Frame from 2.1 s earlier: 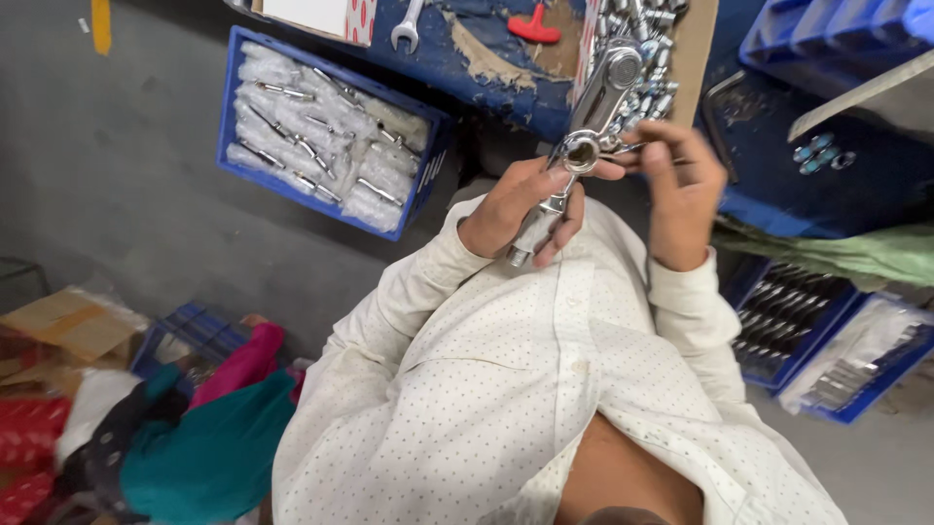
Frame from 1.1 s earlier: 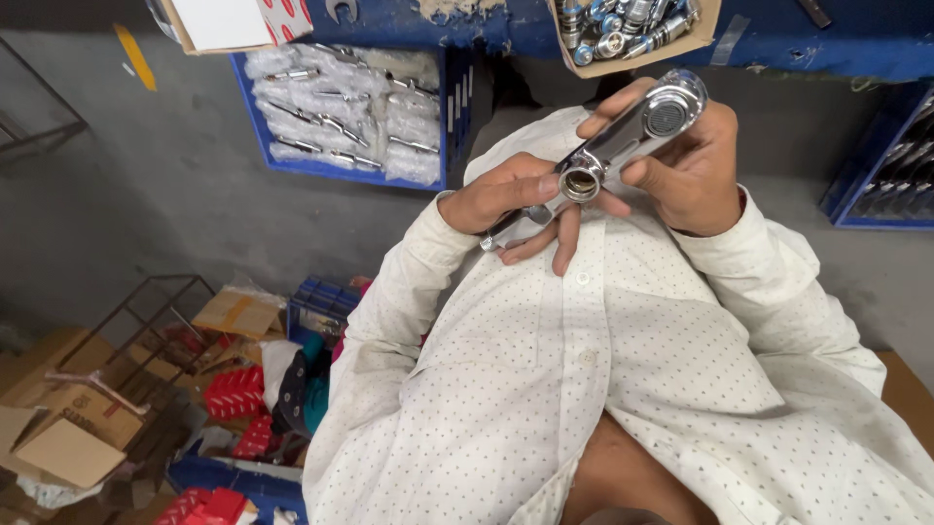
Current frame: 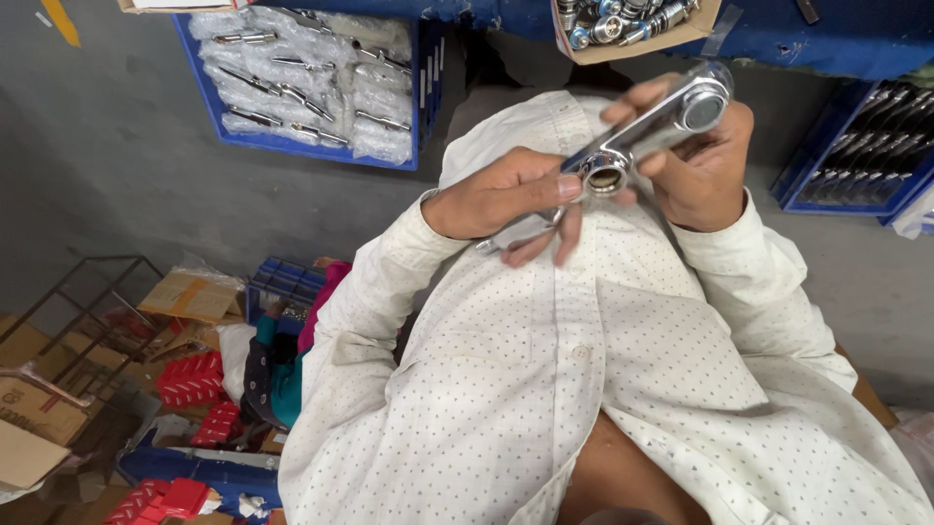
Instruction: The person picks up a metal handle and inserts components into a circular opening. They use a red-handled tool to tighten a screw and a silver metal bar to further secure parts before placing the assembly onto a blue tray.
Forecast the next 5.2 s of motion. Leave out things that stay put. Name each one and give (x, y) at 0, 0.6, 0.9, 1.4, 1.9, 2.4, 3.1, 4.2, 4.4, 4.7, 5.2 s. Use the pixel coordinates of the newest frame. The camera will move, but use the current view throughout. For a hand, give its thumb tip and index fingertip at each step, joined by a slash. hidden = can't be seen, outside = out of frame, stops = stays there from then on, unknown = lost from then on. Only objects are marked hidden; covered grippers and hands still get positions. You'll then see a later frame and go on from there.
chrome faucet handle: (604, 168) (443, 84) (563, 128) (598, 145) (610, 151) (584, 105) (551, 96) (491, 108) (498, 99) (499, 109) (428, 94)
left hand: (573, 180)/(611, 184) (448, 121)/(451, 64) (535, 160)/(594, 156) (566, 182)/(614, 185) (582, 187)/(608, 186) (565, 149)/(586, 123) (522, 124)/(555, 89) (507, 162)/(534, 151) (513, 154)/(540, 142) (513, 173)/(541, 162) (464, 144)/(483, 115)
right hand: (641, 150)/(637, 93) (640, 80)/(646, 40) (620, 116)/(606, 18) (670, 138)/(661, 47) (675, 145)/(702, 45) (610, 126)/(593, 114) (666, 96)/(713, 91) (500, 97)/(477, 22) (520, 82)/(492, 16) (522, 91)/(498, 12) outside

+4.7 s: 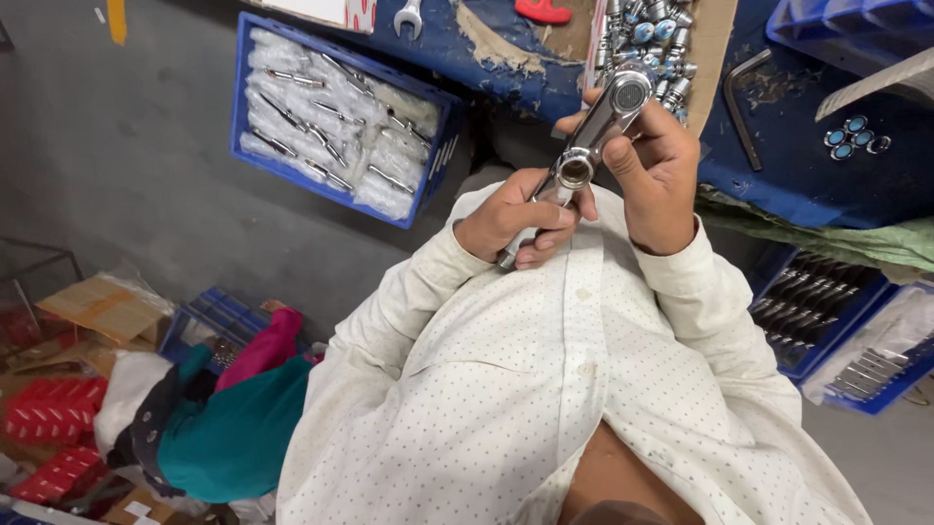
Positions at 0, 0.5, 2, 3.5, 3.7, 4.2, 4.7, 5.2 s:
chrome faucet handle: (576, 165) (517, 144) (545, 141) (630, 138) (640, 118) (598, 117) (618, 135) (616, 178)
small metal valve cartridge: hidden hidden hidden (651, 148) (669, 127) (622, 120) (640, 118) (657, 117)
left hand: (568, 217)/(589, 216) (531, 188)/(551, 172) (565, 182)/(556, 116) (609, 193)/(631, 133) (621, 183)/(638, 130) (595, 166)/(617, 129) (609, 179)/(608, 140) (608, 167)/(622, 148)
right hand: (614, 148)/(594, 103) (777, 78)/(765, 46) (554, 157)/(561, 155) (654, 146)/(665, 140) (663, 134)/(668, 120) (635, 111)/(643, 128) (635, 147)/(640, 120) (644, 122)/(635, 146)

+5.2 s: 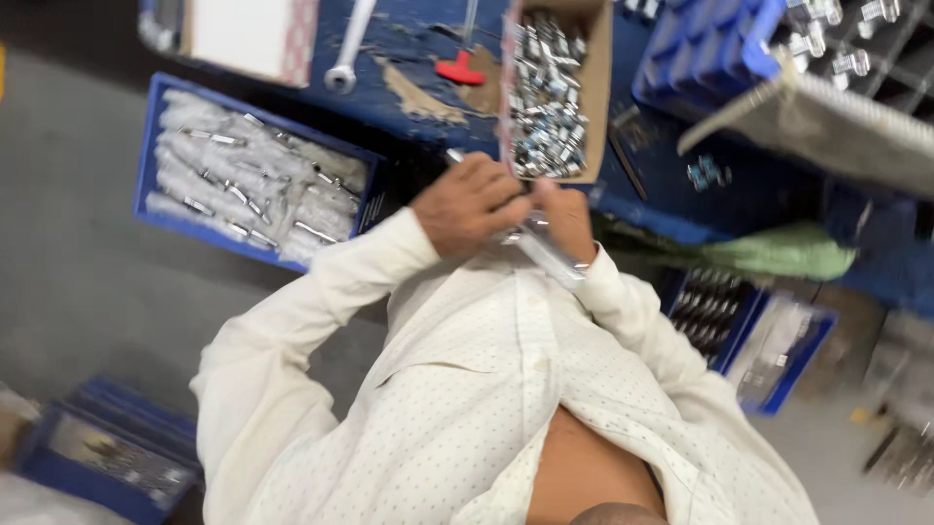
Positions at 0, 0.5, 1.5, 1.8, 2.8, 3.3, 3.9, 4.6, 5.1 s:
chrome faucet handle: (522, 230) (539, 167) (456, 160) (458, 164) (476, 145) (502, 84) (525, 106) (459, 115) (494, 196)
L-shaped metal hex key: (623, 149) (623, 149) (583, 126) (616, 139) (525, 154) (536, 118) (599, 157) (661, 172) (547, 246)
small metal valve cartridge: (546, 176) (557, 173) (468, 162) (470, 169) hidden hidden hidden hidden hidden
left hand: (515, 221)/(523, 204) (537, 199)/(534, 164) (454, 164)/(471, 187) (455, 169)/(469, 197) (504, 168)/(479, 142) (501, 129)/(472, 94) (534, 154)/(530, 156) (455, 124)/(493, 142) (490, 202)/(490, 235)
right hand: (536, 181)/(532, 202) (560, 179)/(564, 160) (583, 148)/(597, 141) (602, 151)/(612, 136) (533, 163)/(513, 162) (537, 148)/(545, 125) (621, 194)/(602, 185) (659, 220)/(617, 235) (573, 263)/(596, 234)

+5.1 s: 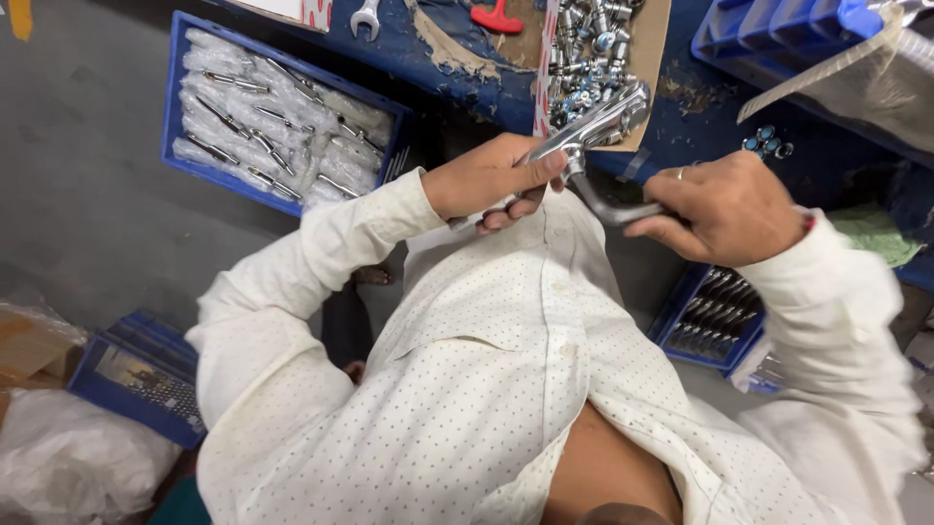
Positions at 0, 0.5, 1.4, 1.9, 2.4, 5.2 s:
chrome faucet handle: (562, 149) (555, 206) (568, 148) (467, 100) (577, 104) hidden
L-shaped metal hex key: (610, 211) (575, 288) (584, 233) (695, 133) (750, 162) (750, 162)
left hand: (558, 153)/(550, 192) (551, 227)/(536, 241) (558, 172)/(558, 200) (480, 127)/(479, 108) (547, 162)/(541, 100) (757, 203)/(773, 177)
right hand: (634, 235)/(665, 208) (601, 318)/(610, 303) (588, 261)/(589, 286) (681, 129)/(694, 140) (584, 112)/(569, 82) unknown

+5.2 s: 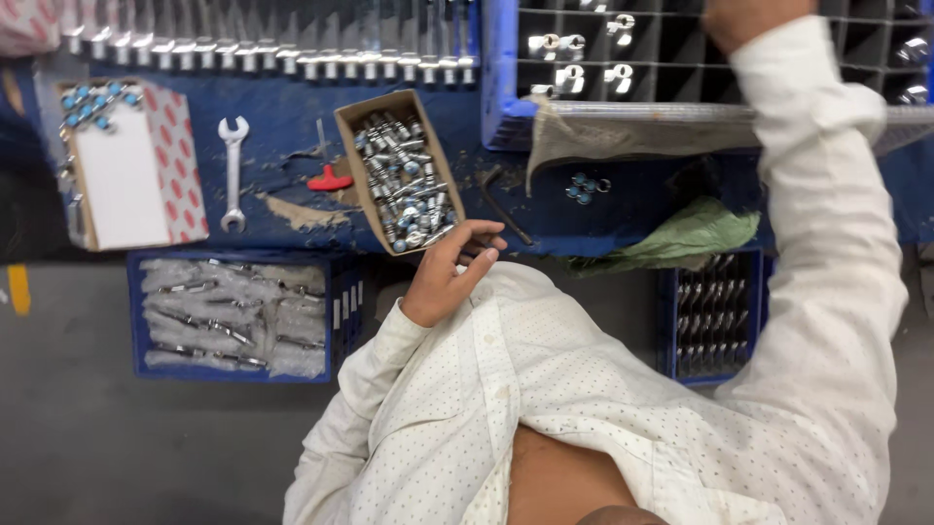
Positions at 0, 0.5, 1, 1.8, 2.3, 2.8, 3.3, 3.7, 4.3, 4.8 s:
chrome faucet handle: hidden (467, 244) (397, 270) (398, 287) (287, 294) (302, 300) (328, 292) (344, 286) (347, 289) (333, 296)
red T-handle tool: (328, 179) (328, 179) (328, 179) hidden hidden hidden (466, 297) (456, 286) (454, 303) (474, 291)
left hand: (492, 254)/(498, 226) (448, 288)/(418, 230) (396, 324)/(378, 265) (353, 305)/(374, 294) (260, 298)/(305, 270) (272, 305)/(320, 275) (296, 294)/(353, 285) (316, 292)/(361, 295) (319, 294)/(363, 299) (300, 291)/(357, 303)

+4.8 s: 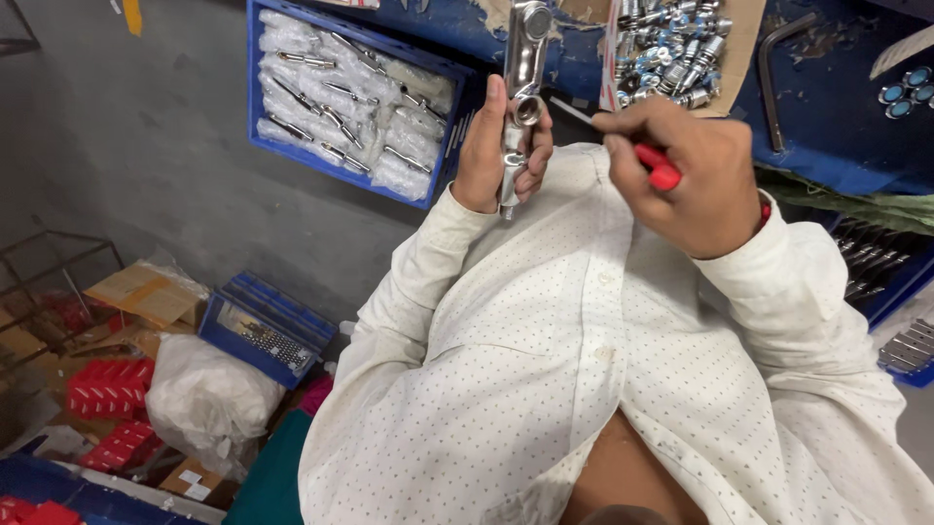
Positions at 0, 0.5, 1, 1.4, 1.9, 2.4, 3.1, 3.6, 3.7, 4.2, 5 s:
chrome faucet handle: (522, 105) (532, 113) (538, 108) (553, 97) (518, 88) (559, 112) (554, 115) (562, 106) (559, 104) (556, 104) (551, 106)
red T-handle tool: (655, 166) (601, 157) (612, 161) (639, 157) (803, 134) (634, 203) (618, 205) (618, 199) (614, 199) (625, 182) (626, 177)
left hand: (487, 81)/(544, 128) (496, 94)/(552, 134) (506, 91)/(558, 128) (531, 90)/(561, 117) (488, 62)/(564, 97) (518, 85)/(589, 134) (515, 89)/(583, 146) (525, 91)/(582, 131) (522, 89)/(581, 128) (518, 88)/(579, 124) (514, 90)/(575, 123)
right hand: (613, 138)/(607, 124) (574, 143)/(574, 130) (575, 143)/(575, 125) (591, 144)/(587, 126) (748, 92)/(739, 86) (606, 164)/(602, 139) (592, 167)/(587, 140) (614, 182)/(602, 127) (604, 169)/(601, 130) (604, 145)/(595, 118) (599, 147)/(588, 117)

